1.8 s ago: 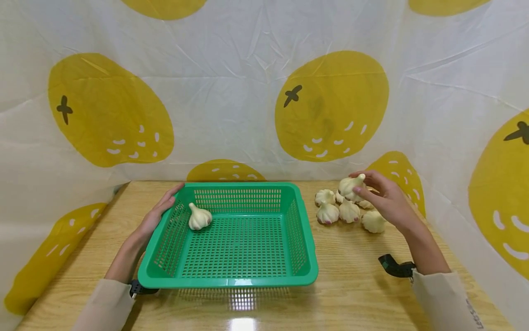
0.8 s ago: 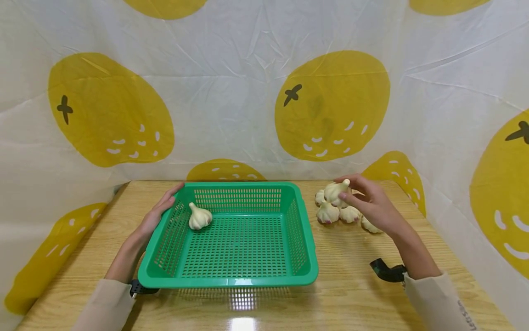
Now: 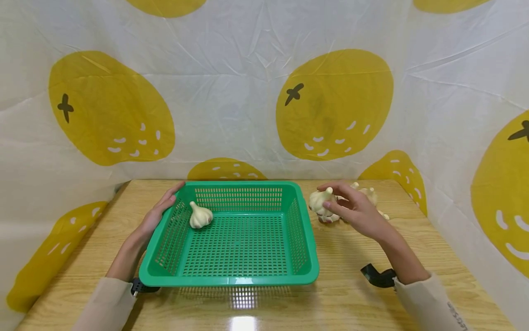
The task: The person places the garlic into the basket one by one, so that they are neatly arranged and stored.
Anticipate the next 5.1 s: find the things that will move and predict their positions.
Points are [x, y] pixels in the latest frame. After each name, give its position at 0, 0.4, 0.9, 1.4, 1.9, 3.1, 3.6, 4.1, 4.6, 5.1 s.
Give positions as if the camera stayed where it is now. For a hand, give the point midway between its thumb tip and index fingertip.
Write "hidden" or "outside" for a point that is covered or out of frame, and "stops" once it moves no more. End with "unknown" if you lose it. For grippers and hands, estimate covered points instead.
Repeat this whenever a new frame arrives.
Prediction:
white garlic bulb: [321, 202] [312, 206] [301, 204] [289, 197] [277, 194] [243, 190] [232, 196] [228, 199] stops
right hand: [328, 198] [319, 202] [308, 200] [293, 193] [280, 190] [245, 187] [232, 191] [228, 194] stops

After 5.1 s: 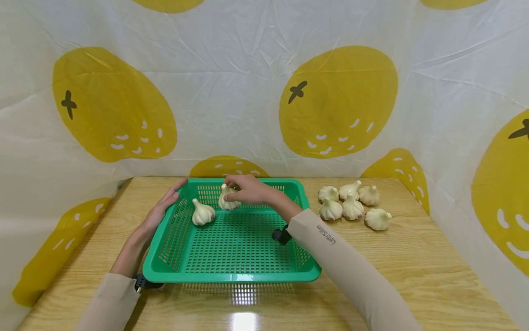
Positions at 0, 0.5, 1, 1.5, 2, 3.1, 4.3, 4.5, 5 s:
white garlic bulb: [228, 199] [226, 202] [228, 207] [229, 212] stops
right hand: [227, 193] [224, 198] [226, 206] [227, 209] stops

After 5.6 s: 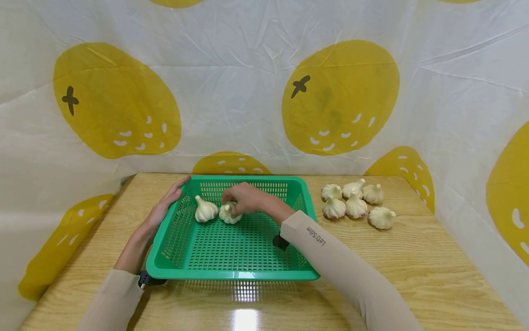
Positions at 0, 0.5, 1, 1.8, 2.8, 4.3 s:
right hand: [230, 212] [229, 212] [229, 210] [231, 206] [238, 190] [302, 170]

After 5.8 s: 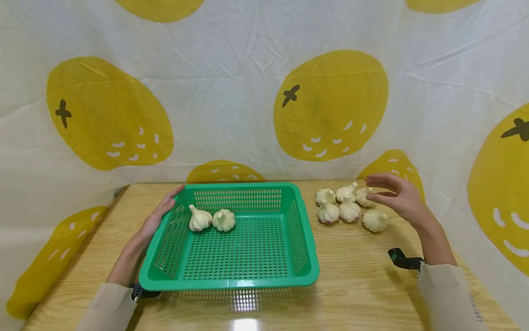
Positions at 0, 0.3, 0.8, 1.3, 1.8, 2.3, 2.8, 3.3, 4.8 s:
white garlic bulb: [374, 221] [374, 221] [374, 221] [374, 221] [373, 221] [373, 221] [376, 219] [378, 215] [370, 204]
right hand: [374, 188] [385, 196] [388, 209] [384, 216] [381, 218] [378, 218] [381, 216] [382, 213] [375, 201]

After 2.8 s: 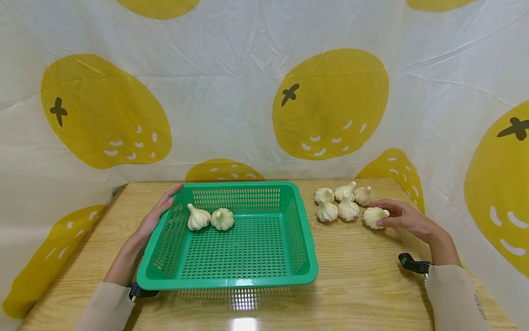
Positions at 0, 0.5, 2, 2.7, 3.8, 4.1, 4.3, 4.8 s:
white garlic bulb: [374, 218] [377, 214] [369, 203] [362, 200] [348, 195] [345, 194] [343, 193] [337, 194]
right hand: [379, 215] [381, 212] [374, 200] [367, 195] [352, 192] [349, 193] [346, 193] [341, 195]

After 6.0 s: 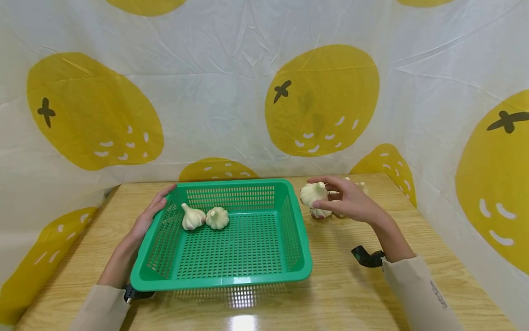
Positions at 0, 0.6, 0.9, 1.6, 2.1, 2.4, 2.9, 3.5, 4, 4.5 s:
white garlic bulb: [313, 195] [296, 184] [285, 179] [261, 174] [248, 178] [242, 185] [240, 194] [240, 205] [242, 212] [241, 212]
right hand: [316, 194] [298, 184] [286, 180] [262, 174] [249, 178] [243, 185] [242, 196] [244, 204] [244, 212] [245, 212]

